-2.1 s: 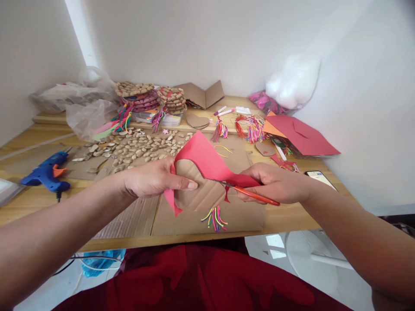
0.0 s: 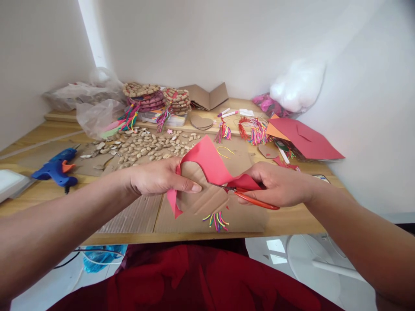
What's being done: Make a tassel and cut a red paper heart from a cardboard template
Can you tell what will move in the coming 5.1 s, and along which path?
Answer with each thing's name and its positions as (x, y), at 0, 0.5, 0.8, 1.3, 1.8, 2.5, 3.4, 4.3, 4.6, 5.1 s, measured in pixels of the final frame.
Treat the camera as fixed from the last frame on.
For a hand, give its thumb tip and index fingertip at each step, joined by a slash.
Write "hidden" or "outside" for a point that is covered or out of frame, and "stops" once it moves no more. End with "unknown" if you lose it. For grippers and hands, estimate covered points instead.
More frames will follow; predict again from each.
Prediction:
orange-handled scissors: (245, 195) (244, 195) (243, 195) (243, 195) (244, 195) (248, 196) (224, 186) (223, 175) stops
cardboard heart template: (200, 191) (200, 192) (200, 191) (199, 193) (200, 193) (197, 193) (193, 183) (194, 174) (195, 170) (197, 171)
red paper sheet: (209, 165) (209, 165) (209, 165) (208, 166) (206, 167) (205, 167) (198, 159) (197, 153) (199, 146) (200, 148)
left hand: (202, 193)/(206, 192) (201, 194)/(207, 190) (200, 193)/(207, 189) (200, 195)/(207, 193) (200, 195)/(208, 192) (199, 195)/(203, 194) (195, 182)/(198, 178) (162, 150)/(193, 170) (160, 184)/(194, 170) (197, 174)/(205, 170)

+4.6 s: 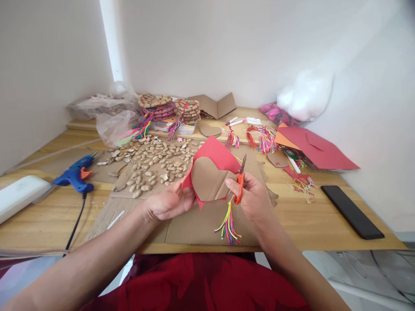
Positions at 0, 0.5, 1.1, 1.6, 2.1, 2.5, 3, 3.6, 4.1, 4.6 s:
orange-handled scissors: (240, 181) (238, 184) (237, 185) (235, 187) (225, 216) (215, 219) (217, 224) (222, 229) (229, 226) (234, 224)
cardboard heart template: (210, 180) (211, 180) (208, 182) (205, 183) (190, 179) (182, 185) (184, 196) (191, 199) (200, 198) (203, 194)
red paper sheet: (214, 156) (214, 158) (212, 159) (211, 161) (195, 157) (191, 164) (195, 173) (203, 175) (210, 176) (212, 171)
left hand: (181, 195)/(210, 180) (213, 184)/(218, 179) (206, 178)/(211, 174) (206, 183)/(209, 179) (184, 178)/(188, 171) (177, 184)/(182, 180) (180, 195)/(184, 187) (190, 199)/(191, 194) (198, 197)/(198, 192) (200, 192)/(203, 191)
right hand: (227, 180)/(232, 184) (226, 182)/(232, 187) (224, 183)/(232, 189) (222, 184)/(228, 189) (212, 212)/(213, 216) (205, 228)/(203, 223) (204, 225)/(212, 226) (212, 226)/(213, 228) (217, 221)/(221, 229) (223, 222)/(226, 228)

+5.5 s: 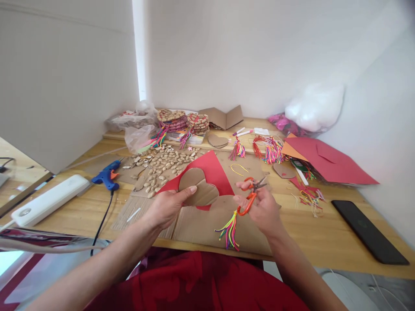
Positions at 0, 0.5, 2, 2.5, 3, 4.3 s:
orange-handled scissors: (250, 194) hidden (261, 191) (248, 185) (224, 183) (228, 172)
cardboard heart template: (198, 188) (207, 201) (203, 191) (208, 198) (211, 205) (205, 189)
red paper sheet: (208, 171) (212, 180) (218, 177) (227, 190) (229, 211) (220, 203)
left hand: (199, 188)/(195, 195) (208, 201)/(207, 209) (206, 189)/(204, 187) (211, 199)/(210, 193) (215, 206)/(219, 197) (210, 193)/(211, 181)

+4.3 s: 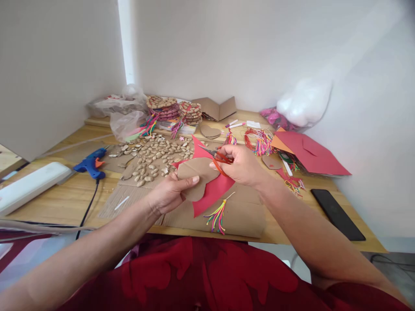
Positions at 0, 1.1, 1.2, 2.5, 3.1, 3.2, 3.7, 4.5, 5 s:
orange-handled scissors: (219, 159) (239, 177) (240, 182) (237, 191) (240, 191) (239, 190) (239, 193) (237, 192) (236, 191)
cardboard heart template: (196, 176) (187, 176) (187, 177) (188, 178) (188, 179) (188, 180) (189, 182) stops
red paper sheet: (210, 189) (200, 193) (200, 194) (202, 196) (202, 197) (202, 197) (203, 199) stops
left hand: (201, 179)/(202, 169) (191, 177)/(194, 170) (191, 176)/(193, 170) (192, 179)/(194, 172) (192, 180)/(196, 172) (193, 180)/(196, 172) (192, 182)/(194, 175) stops
right hand: (206, 167)/(219, 164) (227, 179)/(237, 181) (227, 185)/(240, 187) (223, 197)/(244, 194) (225, 195)/(240, 198) (225, 195)/(239, 198) (225, 201)/(242, 198) (221, 194)/(241, 196) (220, 192)/(239, 197)

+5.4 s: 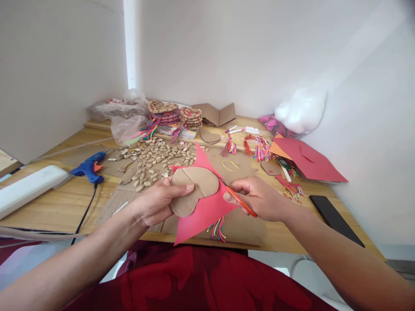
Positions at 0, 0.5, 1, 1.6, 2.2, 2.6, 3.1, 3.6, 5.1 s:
cardboard heart template: (193, 188) (194, 189) (195, 190) (196, 189) (196, 192) (197, 194) (197, 194) (197, 193) (198, 201)
red paper sheet: (207, 206) (207, 207) (208, 208) (209, 208) (210, 212) (209, 216) (210, 216) (210, 215) (206, 227)
left hand: (197, 189)/(199, 182) (197, 189)/(199, 182) (197, 190)/(200, 183) (197, 190)/(201, 182) (198, 192)/(203, 184) (200, 196)/(205, 188) (200, 195)/(204, 187) (199, 195)/(203, 186) (204, 204)/(211, 196)
right hand: (223, 199)/(243, 205) (223, 202)/(243, 204) (223, 200)/(244, 203) (224, 197)/(247, 202) (225, 201)/(248, 203) (224, 206)/(247, 205) (222, 205)/(244, 208) (223, 203)/(250, 205) (227, 213)/(248, 210)

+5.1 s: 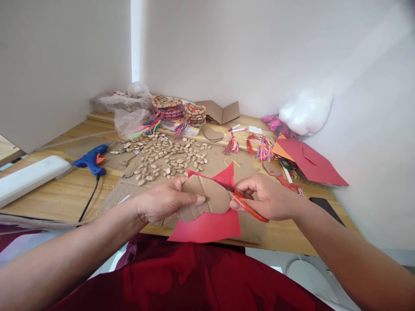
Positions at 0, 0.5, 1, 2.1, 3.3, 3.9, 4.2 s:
orange-handled scissors: (243, 201) (243, 201) (241, 201) (237, 199) (237, 190) (237, 187) (237, 187)
red paper sheet: (209, 224) (208, 226) (207, 228) (203, 230) (201, 221) (200, 217) (201, 218)
left hand: (208, 201)/(214, 193) (211, 204)/(218, 197) (210, 207)/(219, 198) (212, 211)/(220, 208) (212, 204)/(221, 200) (210, 200)/(219, 197) (210, 201)/(219, 196)
right hand: (230, 211)/(252, 209) (231, 211)/(255, 206) (229, 211)/(253, 206) (226, 211)/(254, 202) (227, 201)/(254, 196) (226, 199)/(250, 192) (226, 199)/(246, 196)

